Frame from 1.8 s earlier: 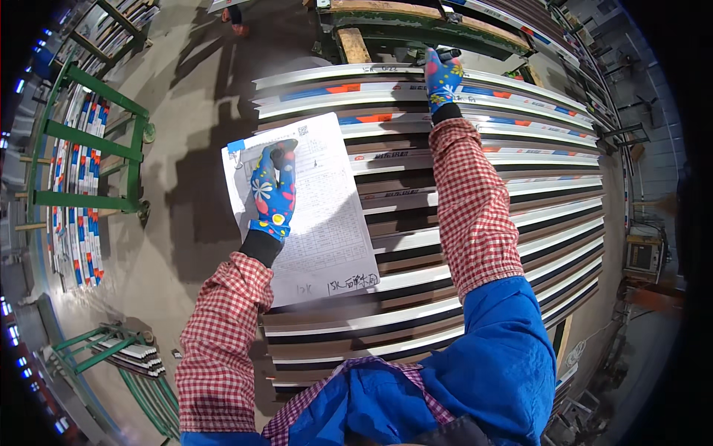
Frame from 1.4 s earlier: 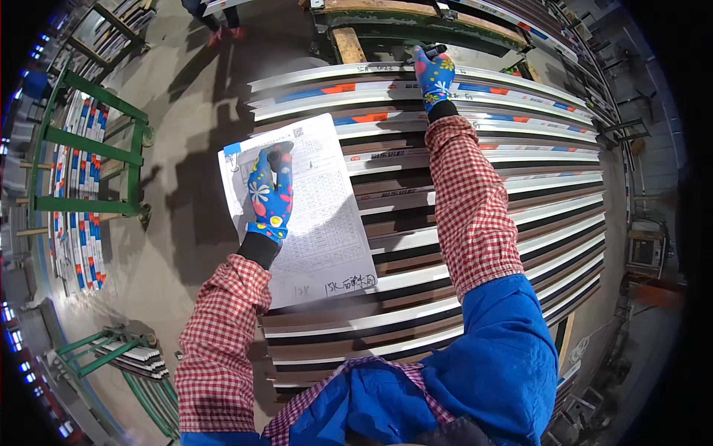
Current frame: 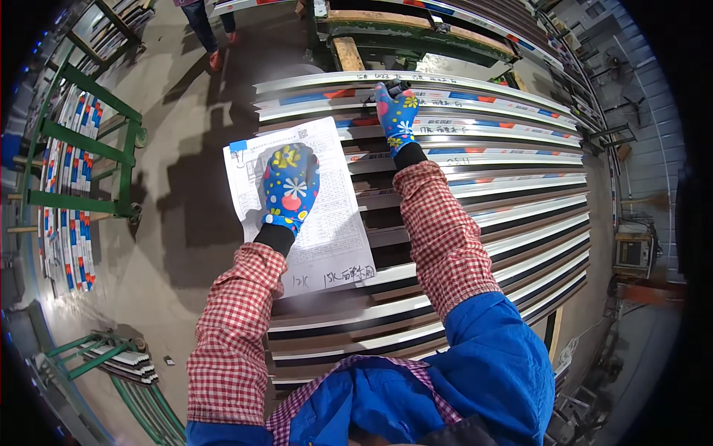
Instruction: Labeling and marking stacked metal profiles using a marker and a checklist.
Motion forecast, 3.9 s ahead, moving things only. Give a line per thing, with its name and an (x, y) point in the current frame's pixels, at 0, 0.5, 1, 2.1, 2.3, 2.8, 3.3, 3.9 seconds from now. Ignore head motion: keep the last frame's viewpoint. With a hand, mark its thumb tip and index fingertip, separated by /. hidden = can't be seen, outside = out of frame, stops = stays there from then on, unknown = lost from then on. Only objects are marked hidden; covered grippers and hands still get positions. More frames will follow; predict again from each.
black marker pen: (393, 90) (399, 90) (407, 90) (417, 91) (421, 92) (435, 92) stops
right hand: (374, 83)/(382, 96) (382, 82)/(386, 96) (385, 82)/(389, 96) (401, 82)/(404, 94) (404, 82)/(407, 94) (422, 81)/(419, 91) (416, 83)/(419, 95) (419, 83)/(422, 97)

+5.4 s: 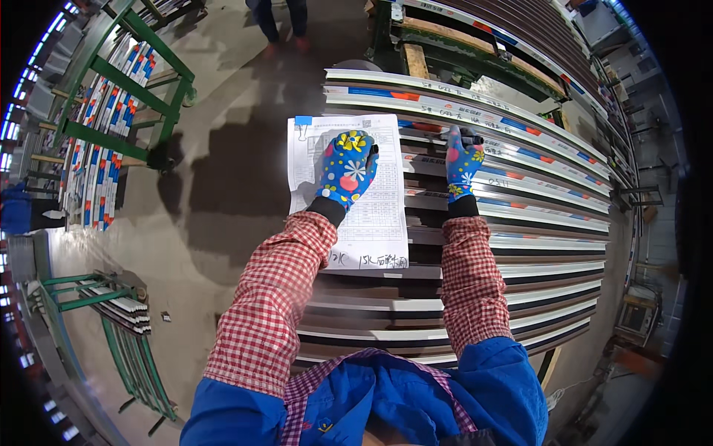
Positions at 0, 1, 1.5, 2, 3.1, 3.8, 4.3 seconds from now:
black marker pen: (465, 139) (475, 141) (478, 143) (477, 142) (491, 145) (470, 174) (469, 174)
right hand: (453, 125)/(452, 130) (463, 130)/(465, 134) (469, 131)/(469, 138) (470, 132)/(471, 136) (487, 134)/(481, 136) (453, 166)/(452, 164) (453, 177)/(454, 160)

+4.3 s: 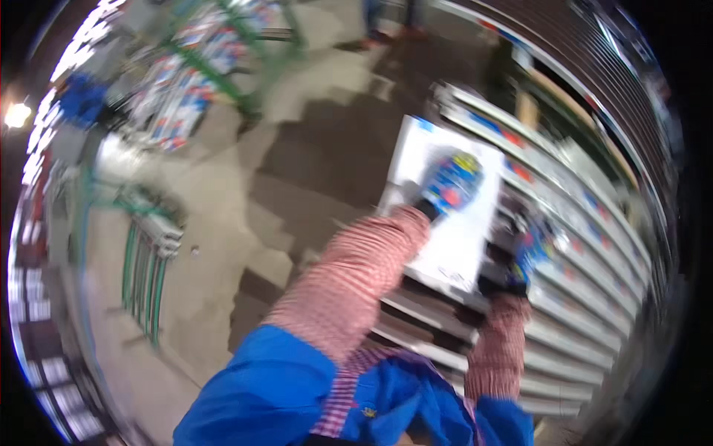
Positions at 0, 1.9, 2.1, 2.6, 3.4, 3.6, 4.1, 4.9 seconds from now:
black marker pen: (537, 229) (547, 233) (549, 236) (554, 237) (553, 244) (560, 246) (566, 254) (517, 258)
right hand: (523, 226)/(528, 212) (540, 217)/(542, 222) (550, 224)/(548, 225) (547, 221)/(546, 226) (552, 230)/(547, 227) (561, 232)/(555, 231) (557, 246)/(565, 236) (510, 243)/(510, 246)

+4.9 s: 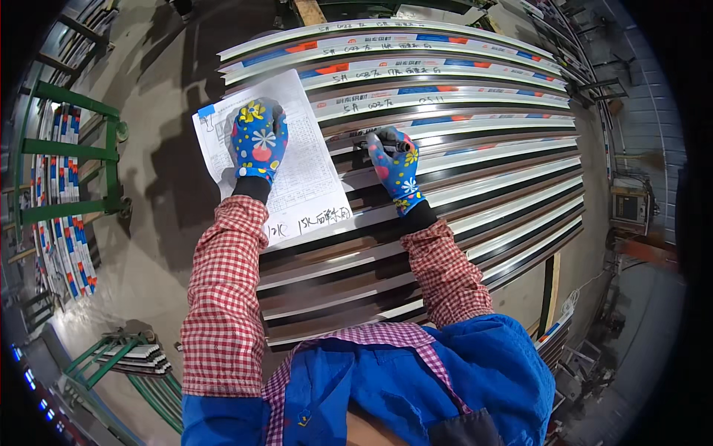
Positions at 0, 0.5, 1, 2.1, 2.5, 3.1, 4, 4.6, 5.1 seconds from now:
black marker pen: (388, 145) (394, 145) (397, 148) (410, 136) (414, 145) (407, 134) (416, 134) (435, 135) (413, 131)
right hand: (368, 138)/(373, 140) (377, 137)/(381, 139) (381, 140)/(383, 140) (396, 130)/(395, 134) (393, 141)/(393, 134) (390, 134)/(395, 133) (399, 131)/(403, 132) (416, 129)/(420, 127) (417, 132)/(418, 124)

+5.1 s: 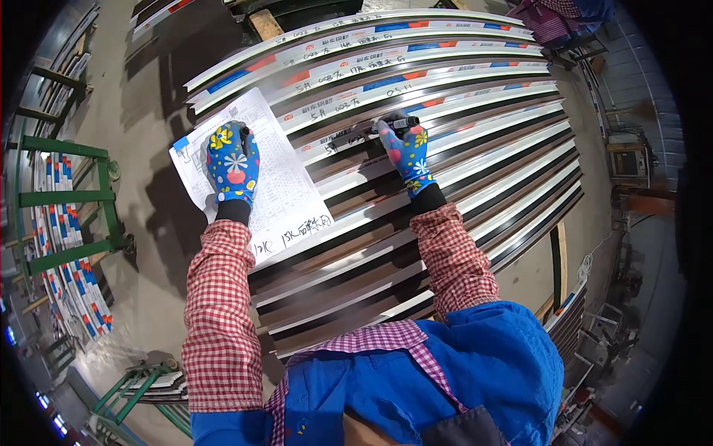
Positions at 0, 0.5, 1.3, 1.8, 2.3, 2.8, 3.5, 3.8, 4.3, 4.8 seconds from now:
black marker pen: (397, 125) (414, 124) (408, 123) (416, 125) (425, 125) (417, 91) (404, 86) (403, 87) (432, 169) (379, 179)
black marker cap: (254, 126) (254, 126) (254, 127) (254, 128) (254, 127) (255, 128) (255, 127) (253, 128) (258, 126) (286, 215)
right hand: (400, 125)/(401, 117) (392, 122)/(399, 123) (391, 123)/(397, 121) (394, 123)/(396, 125) (407, 119)/(407, 121) (396, 84)/(396, 88) (385, 86)/(386, 86) (381, 87)/(388, 86) (409, 158)/(407, 158) (361, 176)/(363, 176)

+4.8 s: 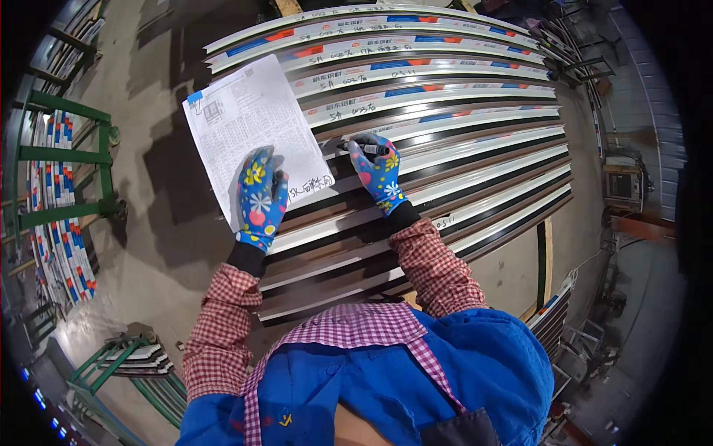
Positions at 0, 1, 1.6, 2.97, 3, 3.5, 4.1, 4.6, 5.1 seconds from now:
black marker pen: (369, 148) (379, 142) (394, 139) (404, 142) (409, 143) (410, 136) (416, 138) (387, 187) (383, 191)
black marker cap: (278, 175) hidden hidden (263, 158) (261, 159) (263, 159) (262, 160) hidden hidden
left hand: (281, 174)/(280, 155) (280, 170)/(278, 155) (279, 174)/(277, 157) (268, 158)/(262, 149) stops
right hand: (352, 144)/(354, 145) (363, 136)/(365, 140) (379, 133)/(380, 136) (387, 133)/(391, 138) (391, 132)/(394, 137) (396, 130)/(397, 135) (402, 130)/(402, 133) (370, 182)/(370, 178) (365, 184)/(367, 182)

